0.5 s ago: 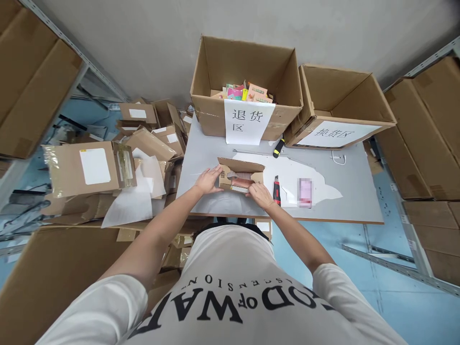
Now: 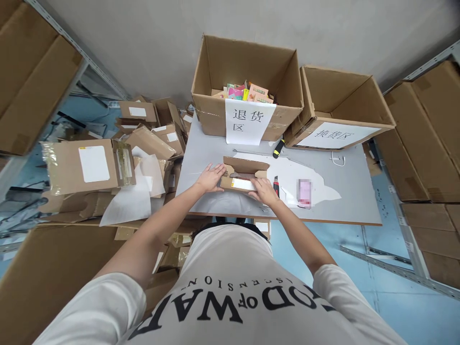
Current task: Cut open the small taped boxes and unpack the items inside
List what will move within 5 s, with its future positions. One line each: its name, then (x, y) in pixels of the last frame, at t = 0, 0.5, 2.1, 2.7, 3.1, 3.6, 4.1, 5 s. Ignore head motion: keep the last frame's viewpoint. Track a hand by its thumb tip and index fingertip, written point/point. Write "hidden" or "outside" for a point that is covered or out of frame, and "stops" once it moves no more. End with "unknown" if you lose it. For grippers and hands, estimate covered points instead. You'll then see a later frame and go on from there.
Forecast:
left hand: (223, 191)/(227, 169) (261, 176)/(266, 177) (246, 176)/(253, 165) unknown
right hand: (249, 193)/(250, 181) (254, 192)/(252, 180) (253, 206)/(251, 193) (253, 186)/(251, 187) (256, 184)/(257, 186) (257, 198)/(262, 173) (254, 199)/(269, 175) (256, 192)/(269, 176)

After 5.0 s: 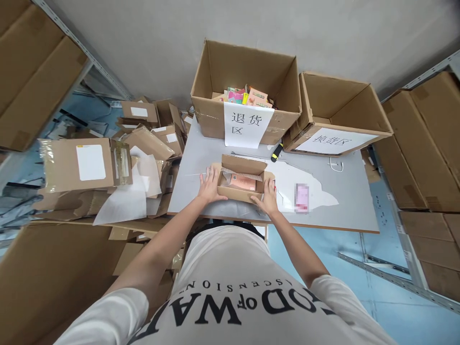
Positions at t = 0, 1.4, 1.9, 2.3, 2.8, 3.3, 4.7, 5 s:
small cardboard box with tabbed flaps: (241, 180) (240, 175) (240, 177) (241, 180) (242, 188) (236, 192) stops
salmon-pink product box: (243, 182) hidden (237, 182) (241, 183) (242, 184) hidden (242, 172) (247, 176)
white foam wrapping sheet: (228, 177) hidden (233, 181) (235, 181) (237, 184) (239, 184) (200, 172) (186, 190)
left hand: (227, 198)/(218, 170) (229, 199)/(227, 187) (229, 198)/(226, 189) (229, 199)/(226, 189) (231, 202)/(230, 185) (236, 177)/(235, 162) (190, 172)/(189, 170) (179, 188)/(175, 188)

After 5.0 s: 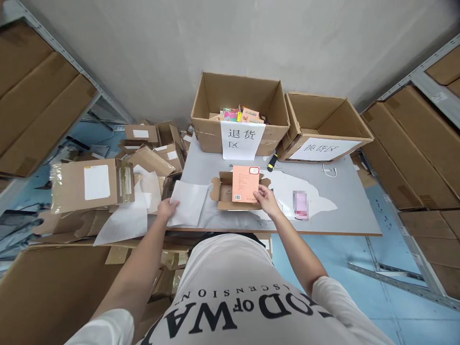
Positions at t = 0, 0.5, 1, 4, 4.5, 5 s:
small cardboard box with tabbed flaps: (234, 194) (234, 194) (234, 194) (240, 190) (220, 189) (125, 179)
salmon-pink product box: (245, 184) (248, 182) (238, 177) (250, 115) stops
white foam wrapping sheet: (188, 203) (185, 207) (185, 207) hidden (199, 210) (178, 104)
left hand: (180, 202)/(177, 202) (219, 195)/(215, 182) (236, 190)/(240, 184) unknown
right hand: (253, 192)/(251, 186) (254, 191)/(252, 185) (236, 204)/(235, 188) (251, 198)/(251, 190) (233, 200)/(231, 188) (184, 153)/(192, 136)

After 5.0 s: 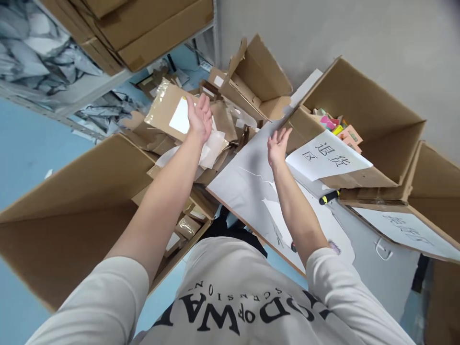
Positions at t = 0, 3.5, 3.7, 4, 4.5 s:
small taped cardboard box with white label: hidden (127, 257) (108, 268) (86, 277) (87, 292)
left hand: (184, 98)/(205, 95) (101, 274)/(113, 261) (93, 297)/(94, 276) (90, 310)/(64, 294) (57, 316)/(55, 296)
right hand: (268, 138)/(286, 127) (148, 253)/(139, 239) (129, 268)/(121, 248) (109, 274)/(109, 254) (110, 279)/(99, 261)

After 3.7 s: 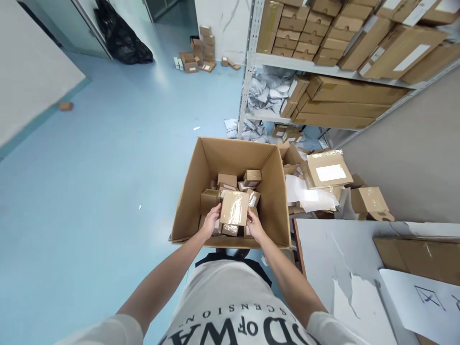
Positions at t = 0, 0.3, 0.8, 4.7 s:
small taped cardboard box with white label: (234, 208) (237, 203) (238, 212) (374, 325)
left hand: (218, 215)/(223, 204) (224, 221)/(223, 200) (228, 210)/(225, 198) (376, 310)/(365, 299)
right hand: (243, 220)/(246, 205) (248, 214)/(250, 203) (252, 217)/(252, 203) outside/(381, 337)

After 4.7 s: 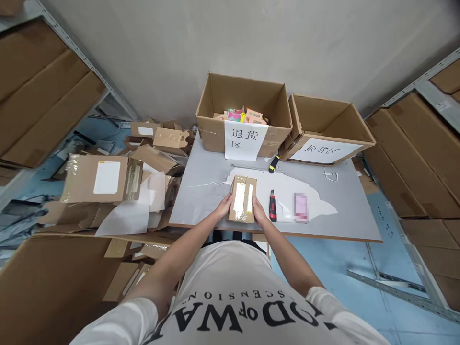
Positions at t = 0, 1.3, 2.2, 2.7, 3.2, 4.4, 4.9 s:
left hand: (233, 196)/(232, 192) (232, 206)/(234, 198) (238, 170)/(240, 176) (216, 181)/(225, 182) (216, 203)/(222, 199) (226, 204)/(226, 199) (224, 200)/(223, 194)

